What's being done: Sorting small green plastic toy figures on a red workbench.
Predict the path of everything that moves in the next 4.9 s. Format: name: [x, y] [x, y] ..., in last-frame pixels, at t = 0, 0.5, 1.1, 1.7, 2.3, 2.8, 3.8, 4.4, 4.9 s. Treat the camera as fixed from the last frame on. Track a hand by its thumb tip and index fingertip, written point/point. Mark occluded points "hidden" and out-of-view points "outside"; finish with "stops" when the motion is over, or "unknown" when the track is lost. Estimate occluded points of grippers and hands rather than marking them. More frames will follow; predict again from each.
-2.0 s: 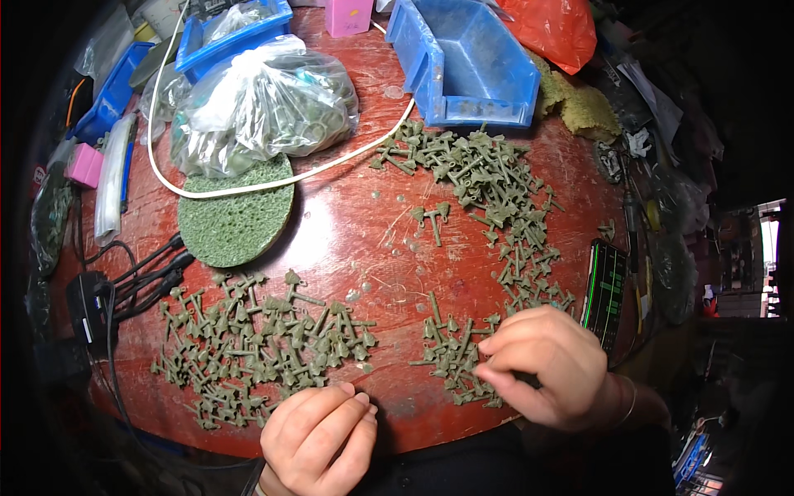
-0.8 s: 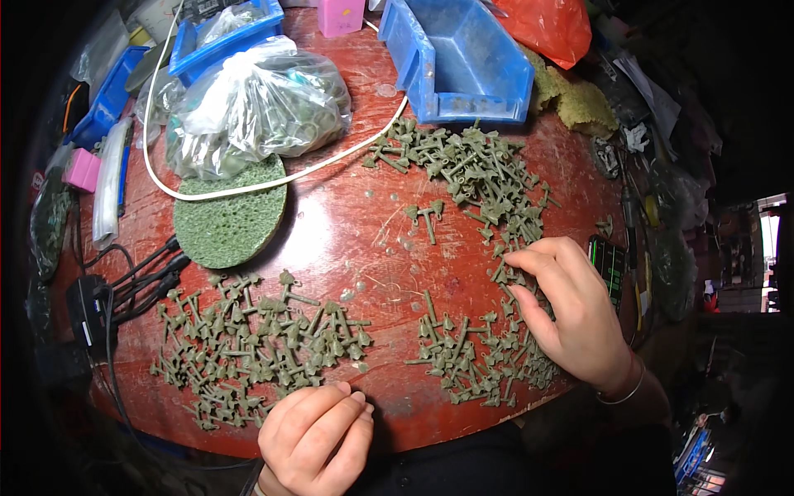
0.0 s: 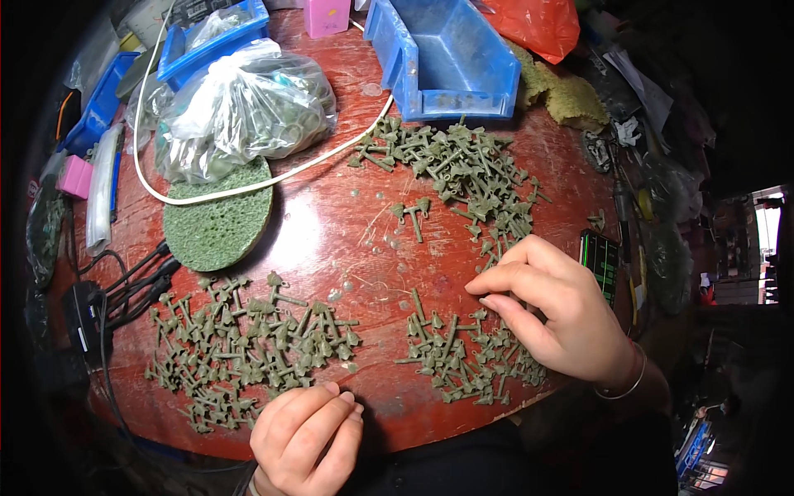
green plastic toy piece: [419, 309] [419, 309] [421, 314] [442, 314] [433, 320] hidden hidden hidden hidden
green plastic toy piece: hidden hidden hidden [457, 330] [458, 326] [436, 326] [336, 327] [342, 309] [342, 309]
green plastic toy piece: [417, 217] [417, 217] [417, 217] [417, 217] [417, 217] [417, 217] [417, 217] [417, 217] [425, 247]
right hand: [496, 307]/[482, 291] [476, 330]/[468, 315] [470, 311]/[440, 298] [490, 309]/[480, 302] [475, 315]/[468, 310] [484, 336]/[454, 321] [379, 313]/[369, 300] [502, 270]/[505, 262] [436, 247]/[443, 237]

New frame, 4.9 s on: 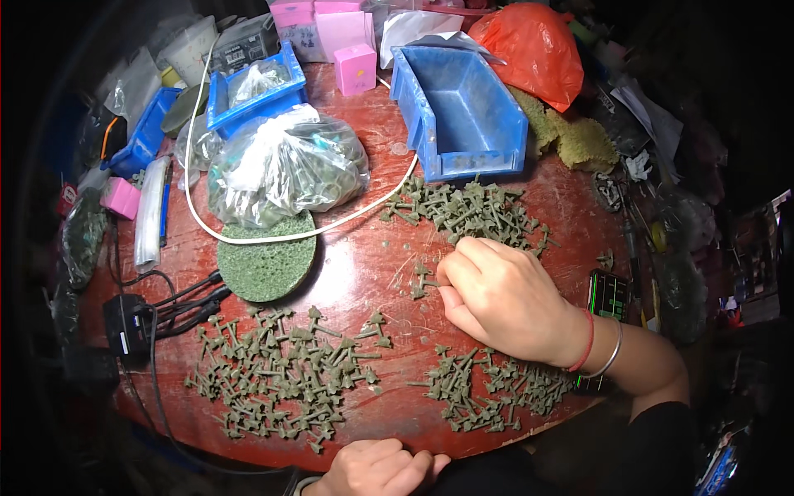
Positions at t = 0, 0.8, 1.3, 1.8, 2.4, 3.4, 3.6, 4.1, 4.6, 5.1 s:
green plastic toy piece: [444, 290] [453, 329] [426, 322] [379, 320] hidden hidden hidden hidden hidden hidden
green plastic toy piece: hidden hidden hidden [471, 247] [379, 335] [378, 324] stops
green plastic toy piece: hidden hidden hidden hidden hidden hidden hidden [433, 285] [408, 307] hidden
green plastic toy piece: hidden hidden hidden hidden hidden [386, 229] [388, 262] [400, 267] stops
left hand: [448, 464]/[418, 473] [441, 460]/[421, 467] [444, 461]/[416, 470] [445, 464]/[425, 467] [441, 457]/[430, 453] [442, 456]/[430, 454] [443, 457]/[431, 455] [442, 456]/[430, 453] [444, 461]/[428, 461] [439, 456]/[430, 452]
right hand: [454, 290]/[460, 281] [491, 330]/[476, 311] [467, 328]/[456, 317] [480, 269]/[477, 241] [394, 329]/[392, 320] [432, 244]/[411, 207] [442, 279]/[416, 249] [464, 297]/[453, 276] [436, 306]/[433, 294] [473, 292]/[479, 279]

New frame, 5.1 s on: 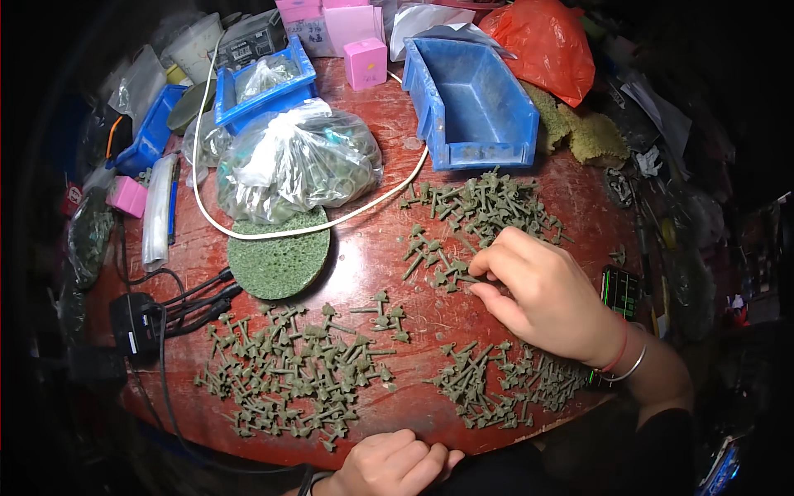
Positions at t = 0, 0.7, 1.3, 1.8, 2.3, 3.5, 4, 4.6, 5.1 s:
green plastic toy piece: [463, 274] [473, 289] [463, 326] hidden hidden hidden hidden hidden hidden
green plastic toy piece: [442, 283] [442, 283] [442, 283] [443, 293] [458, 283] [388, 320] hidden hidden hidden
green plastic toy piece: [416, 262] [416, 262] [416, 262] [416, 262] [416, 262] [416, 262] [424, 308] [400, 314] [400, 314]
left hand: [450, 453]/[441, 449] [447, 453]/[440, 449] [448, 453]/[441, 448] [448, 453]/[440, 449] [449, 454]/[441, 449] [449, 454]/[441, 450] [449, 454]/[441, 450] [454, 456]/[439, 456] [460, 458]/[432, 466]
right hand: [485, 288]/[492, 275] [508, 293]/[507, 283] [498, 325]/[491, 319] [467, 299]/[455, 277] [474, 289]/[462, 269] [456, 271]/[438, 251] [457, 313]/[457, 299] [462, 280]/[453, 258] [453, 289]/[438, 252]

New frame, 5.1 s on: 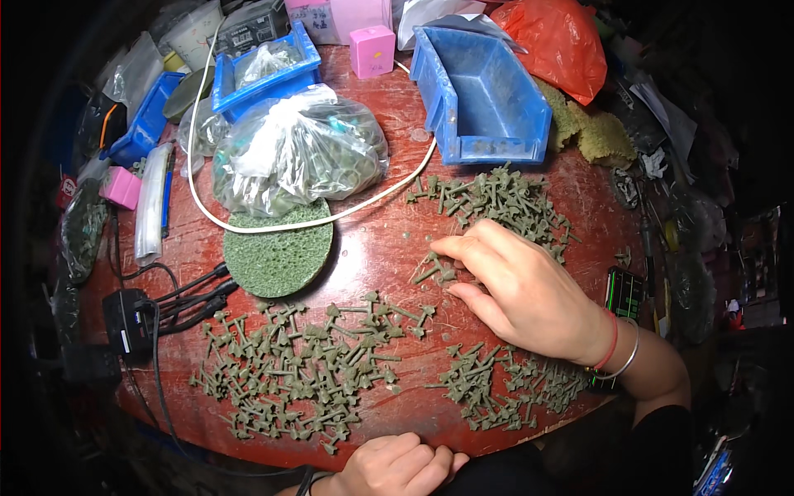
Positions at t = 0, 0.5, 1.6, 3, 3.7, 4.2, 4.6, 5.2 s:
green plastic toy piece: [439, 260] [424, 318] [452, 304] hidden hidden hidden hidden hidden
green plastic toy piece: [431, 274] [431, 274] [431, 274] [442, 299] [372, 304] hidden hidden hidden
green plastic toy piece: hidden [480, 245] [480, 245] [480, 245] [480, 245] [496, 261] [445, 390] [456, 443]
right hand: [461, 287]/[448, 249] [443, 322]/[436, 304] [476, 311]/[459, 296] [465, 297]/[444, 283] [503, 280]/[505, 251] [518, 284]/[518, 266] [484, 386]/[458, 377] [454, 425]/[439, 408]

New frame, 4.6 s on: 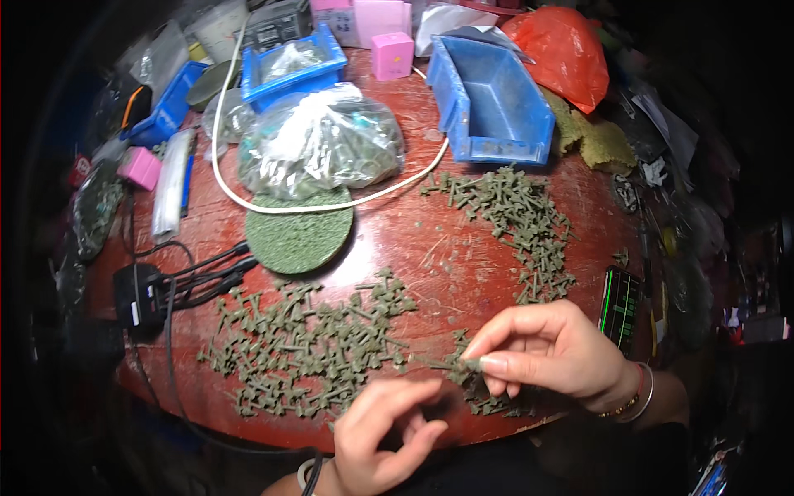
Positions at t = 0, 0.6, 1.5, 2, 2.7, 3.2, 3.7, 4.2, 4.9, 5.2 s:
green plastic toy piece: [449, 365] [456, 420] [339, 354] hidden hidden hidden hidden hidden hidden hidden
green plastic toy piece: hidden hidden hidden [528, 289] [528, 289] [528, 289] [528, 289] [523, 286] [517, 331] [512, 328]
left hand: [436, 420]/[434, 386] [441, 410]/[442, 411] [334, 366]/[327, 338] [437, 416]/[441, 412] [443, 417]/[447, 412] [443, 418]/[447, 411] [452, 431]/[457, 418] [457, 440]/[463, 422] stops
right hand: [485, 364]/[461, 357] [456, 402]/[443, 384] [685, 259]/[684, 257] [660, 254]/[661, 246] [540, 311]/[539, 291] [541, 324]/[539, 317] [557, 343]/[559, 331] [532, 303]/[534, 293] [540, 320]/[531, 312] [545, 282]/[555, 251]

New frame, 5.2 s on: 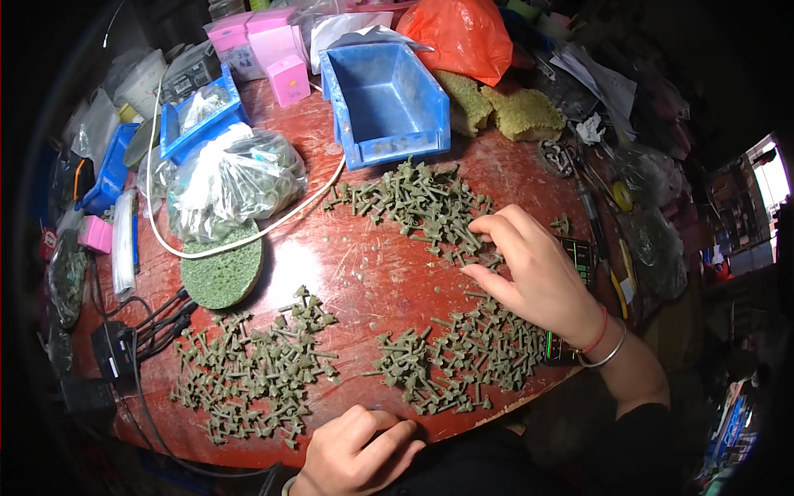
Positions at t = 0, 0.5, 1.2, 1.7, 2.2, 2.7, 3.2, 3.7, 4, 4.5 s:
green plastic toy piece: hidden hidden hidden [476, 251] [457, 256] hidden hidden hidden hidden hidden
green plastic toy piece: hidden hidden hidden hidden hidden hidden [477, 258] [470, 286] [452, 333] hidden
right hand: [477, 269]/[479, 234] [472, 261]/[476, 248] [477, 267]/[486, 251] [483, 261]/[489, 245] [472, 259]/[471, 247] [419, 252]/[405, 237] [481, 268]/[482, 248] [483, 286]/[469, 275] [469, 334]/[460, 323] [460, 291]/[467, 262]

